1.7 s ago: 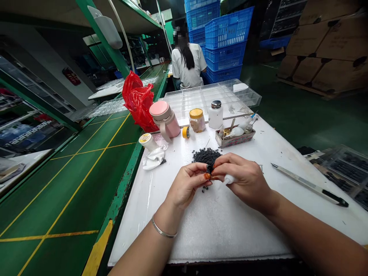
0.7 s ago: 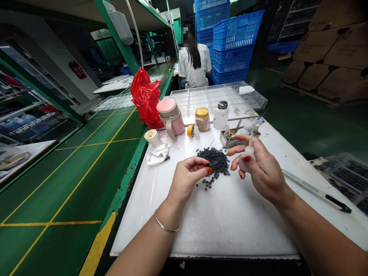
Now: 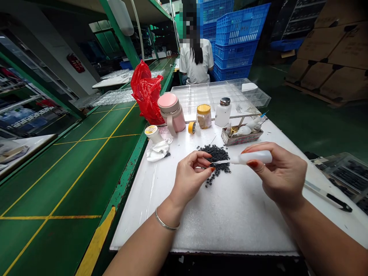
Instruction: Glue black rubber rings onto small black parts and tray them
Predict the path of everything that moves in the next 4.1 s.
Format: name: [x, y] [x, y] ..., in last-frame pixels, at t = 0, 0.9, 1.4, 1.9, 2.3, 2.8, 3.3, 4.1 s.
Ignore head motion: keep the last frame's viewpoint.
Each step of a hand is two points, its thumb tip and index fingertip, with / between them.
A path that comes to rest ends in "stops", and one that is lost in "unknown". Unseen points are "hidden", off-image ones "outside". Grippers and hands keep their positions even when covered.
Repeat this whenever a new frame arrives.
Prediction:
white glue squeeze bottle: [254, 158] [251, 160] [251, 160] [263, 151] [248, 155] [236, 178] [239, 167] [238, 169]
small black plastic part: [211, 165] [212, 166] [211, 166] [212, 164] [212, 163] [223, 173] [224, 174] [221, 174]
left hand: [217, 169]/[211, 158] [215, 169]/[212, 157] [214, 169]/[212, 157] [216, 169]/[211, 157] [216, 168]/[208, 155] [220, 172]/[216, 156] [219, 170]/[215, 155] [192, 180]/[197, 180]
right hand: [244, 160]/[247, 154] [241, 162]/[244, 159] [240, 161]/[243, 159] [257, 151]/[255, 149] [231, 160]/[236, 150] [222, 167]/[222, 179] [223, 168]/[228, 175] [220, 169]/[227, 177]

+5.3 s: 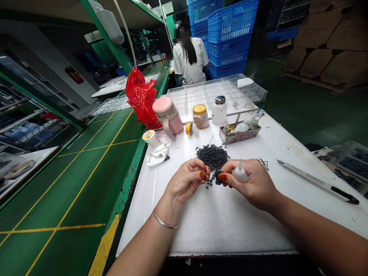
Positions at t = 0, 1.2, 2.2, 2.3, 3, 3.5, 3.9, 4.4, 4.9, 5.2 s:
white glue squeeze bottle: [240, 174] [236, 174] [237, 176] [237, 177] [234, 179] [233, 178] [235, 189] [233, 179] [235, 172] [234, 171]
small black plastic part: [219, 179] [217, 180] [217, 178] [217, 178] [216, 177] [216, 176] [216, 190] [215, 185] [215, 171] [213, 166]
left hand: [209, 174]/[204, 169] [212, 176]/[208, 170] [212, 171]/[211, 171] [213, 170]/[212, 171] [214, 172]/[213, 173] [216, 173]/[213, 173] [214, 187]/[210, 185] [214, 182]/[208, 180] [218, 177]/[212, 168] [215, 172]/[208, 162]
right hand: [218, 177]/[225, 184] [216, 177]/[225, 184] [219, 175]/[226, 182] [219, 176]/[226, 182] [220, 178]/[224, 183] [220, 176]/[224, 183] [220, 189]/[224, 195] [215, 184]/[223, 191] [218, 172]/[221, 179] [219, 172]/[219, 177]

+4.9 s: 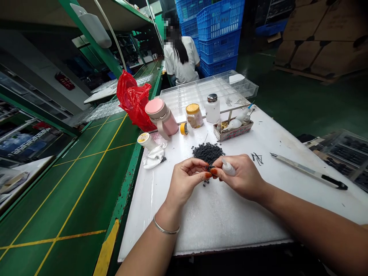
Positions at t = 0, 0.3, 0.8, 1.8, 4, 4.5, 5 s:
white glue squeeze bottle: [229, 169] [228, 168] [228, 167] [227, 162] outside hidden hidden
right hand: [213, 170]/[216, 176] [214, 170]/[214, 175] [213, 169]/[216, 175] [211, 165]/[214, 168] outside unknown

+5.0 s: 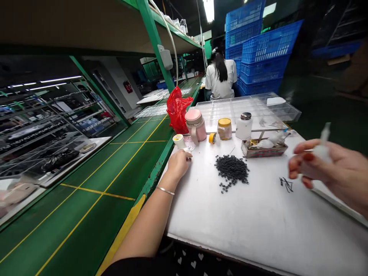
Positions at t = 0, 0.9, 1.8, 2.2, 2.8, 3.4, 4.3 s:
white glue squeeze bottle: hidden [270, 164] [260, 171] [277, 174] [316, 158] [294, 172] [265, 161]
small black plastic part: hidden [189, 148] [222, 167] [224, 168] [223, 167] [221, 166] [224, 168]
thin black pin: hidden hidden hidden hidden hidden [283, 178] [243, 162]
left hand: [188, 160]/[192, 158] [189, 148]/[190, 144] [223, 171]/[226, 162] [224, 171]/[225, 163] [224, 170]/[223, 166] [223, 170]/[221, 164] [225, 171]/[223, 166]

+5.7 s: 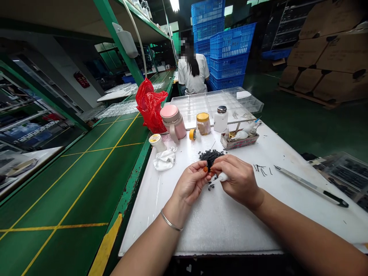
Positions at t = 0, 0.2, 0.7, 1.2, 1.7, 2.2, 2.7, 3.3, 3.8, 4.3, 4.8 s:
white glue squeeze bottle: [223, 177] [222, 176] [228, 165] [229, 177] [228, 164] [235, 155] [239, 162] stops
small black plastic part: [209, 165] [210, 164] [211, 165] [216, 172] [211, 166] [204, 165] [206, 167] stops
right hand: [222, 171]/[213, 172] [221, 171]/[213, 171] [212, 166]/[214, 170] [216, 168]/[219, 175] [214, 165]/[215, 167] [230, 155]/[230, 147] [230, 166]/[233, 158] [228, 166]/[231, 160] stops

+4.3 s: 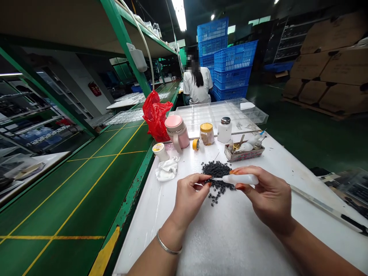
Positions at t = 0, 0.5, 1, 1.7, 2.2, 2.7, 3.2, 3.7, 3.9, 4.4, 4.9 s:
white glue squeeze bottle: [243, 179] [242, 180] [248, 173] [232, 181] [242, 177] [252, 173] [254, 172] [244, 187] [242, 187] [241, 190] [240, 192]
small black plastic part: [209, 181] [208, 181] [209, 180] [212, 180] [222, 180] [230, 178] [231, 175] [223, 192] [221, 195] stops
black rubber ring: hidden hidden hidden hidden hidden [211, 192] [216, 187] [212, 184] [213, 186] [215, 187] [216, 189]
left hand: [210, 184]/[212, 179] [210, 184]/[212, 179] [211, 184]/[212, 179] [215, 185]/[210, 180] [212, 181]/[210, 178] [210, 189]/[214, 189] [214, 186]/[217, 187] [215, 185]/[211, 182] [215, 185]/[212, 182] [217, 185]/[214, 186] [218, 187]/[216, 187]
right hand: [233, 183]/[236, 175] [234, 183]/[236, 176] [241, 174]/[242, 168] [217, 182]/[216, 182] [225, 178]/[229, 184] [231, 175]/[235, 181] [232, 172]/[235, 179] [223, 188]/[230, 198] [221, 189]/[228, 199] stops

